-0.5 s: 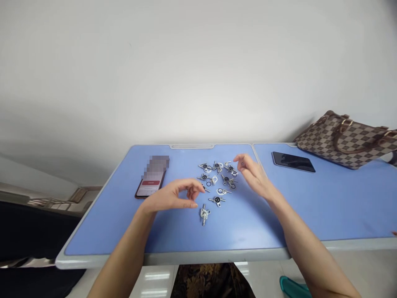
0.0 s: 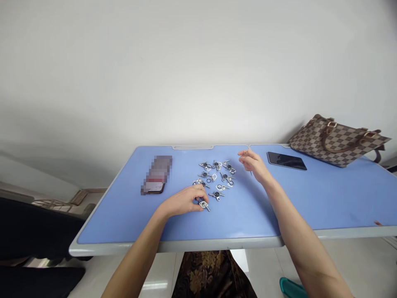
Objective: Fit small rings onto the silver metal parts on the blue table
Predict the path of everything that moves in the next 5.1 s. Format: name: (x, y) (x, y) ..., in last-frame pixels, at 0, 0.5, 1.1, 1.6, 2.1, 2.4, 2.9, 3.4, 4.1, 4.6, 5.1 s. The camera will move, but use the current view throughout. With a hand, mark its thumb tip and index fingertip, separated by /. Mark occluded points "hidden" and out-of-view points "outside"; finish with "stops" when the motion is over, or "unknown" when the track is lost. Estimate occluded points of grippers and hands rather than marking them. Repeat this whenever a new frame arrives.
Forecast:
thin metal hex key: (251, 166) (219, 182) (211, 190) (209, 188) (209, 190) (208, 190) hidden hidden hidden hidden hidden
left hand: (202, 209)/(208, 206) (202, 204)/(205, 200) (203, 203)/(206, 199) (204, 201)/(208, 199) (205, 201)/(209, 199) (204, 201)/(209, 199) (204, 202)/(208, 199) stops
right hand: (241, 158)/(239, 155) (211, 163)/(206, 170) (210, 176)/(208, 182) (207, 181)/(209, 187) (208, 184)/(208, 189) (207, 185)/(208, 190) (207, 187)/(207, 192) (205, 190)/(204, 188) (208, 189)/(204, 188) (209, 190)/(206, 192) (209, 191)/(208, 195)

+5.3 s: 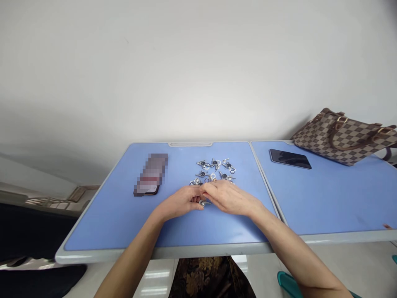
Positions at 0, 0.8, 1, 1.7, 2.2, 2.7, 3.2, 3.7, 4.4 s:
right hand: (206, 195)/(205, 199) (204, 198)/(201, 197) (203, 198)/(202, 198) (206, 199)/(203, 201) (205, 202)/(202, 207) (204, 191)/(206, 191) (206, 190)/(202, 190) (206, 194)/(202, 194) (206, 195)/(203, 193)

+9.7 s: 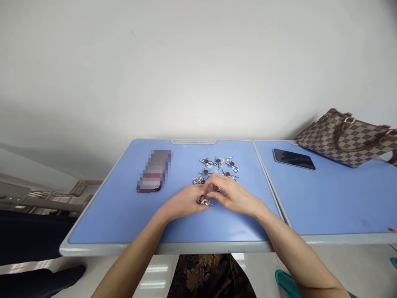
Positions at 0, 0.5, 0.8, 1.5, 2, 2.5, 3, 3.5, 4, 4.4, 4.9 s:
silver metal valve part with black center: (205, 202) (205, 202) (205, 202) (204, 201) (205, 201) (205, 201) (205, 202) (205, 201) (205, 201) (200, 198) (200, 195)
left hand: (206, 205)/(203, 204) (206, 206)/(204, 204) (205, 206)/(204, 204) (204, 204)/(201, 202) (205, 204)/(201, 202) (204, 205)/(205, 202) (205, 205)/(206, 202) (204, 205)/(201, 202) (204, 204)/(204, 203) (201, 201)/(202, 199) (200, 198)/(204, 194)
right hand: (211, 193)/(206, 191) (210, 192)/(199, 184) (214, 189)/(202, 184) (213, 200)/(211, 202) (212, 200)/(213, 203) (214, 194)/(209, 194) (213, 189)/(210, 192) (211, 201)/(209, 204) (217, 188)/(215, 189) (211, 191)/(210, 193) (209, 190)/(208, 191)

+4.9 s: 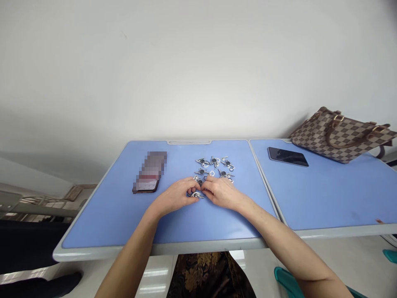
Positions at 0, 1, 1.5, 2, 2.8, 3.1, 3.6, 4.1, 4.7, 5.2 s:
right hand: (205, 189)/(204, 190) (203, 197)/(204, 195) (209, 184)/(208, 185) (210, 183)/(209, 186) (205, 201)/(205, 192) (203, 202)/(203, 192) (207, 193)/(204, 188) (211, 188)/(212, 185) (206, 189)/(205, 187) (205, 198)/(208, 195)

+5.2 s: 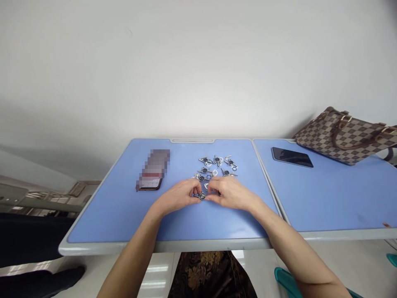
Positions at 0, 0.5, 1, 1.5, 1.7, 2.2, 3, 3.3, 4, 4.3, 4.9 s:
small silver ring cap: hidden hidden (202, 185) (203, 184) (205, 185) (203, 185) (201, 182) (201, 181) (201, 180) (202, 179) (212, 175)
left hand: (198, 200)/(200, 196) (198, 200)/(200, 197) (204, 188)/(204, 186) (202, 186)/(203, 183) (204, 189)/(203, 184) (204, 188)/(203, 184) (201, 186)/(203, 178) (201, 184)/(203, 178) (200, 183)/(203, 172) (201, 179)/(203, 171) (189, 166)/(189, 176)
right hand: (208, 197)/(211, 193) (209, 195)/(210, 197) (208, 186)/(209, 189) (207, 186)/(205, 179) (207, 188)/(203, 180) (208, 186)/(203, 185) (211, 183)/(206, 184) (211, 183)/(207, 182) (211, 181)/(206, 181) (208, 182)/(207, 184) (211, 184)/(213, 186)

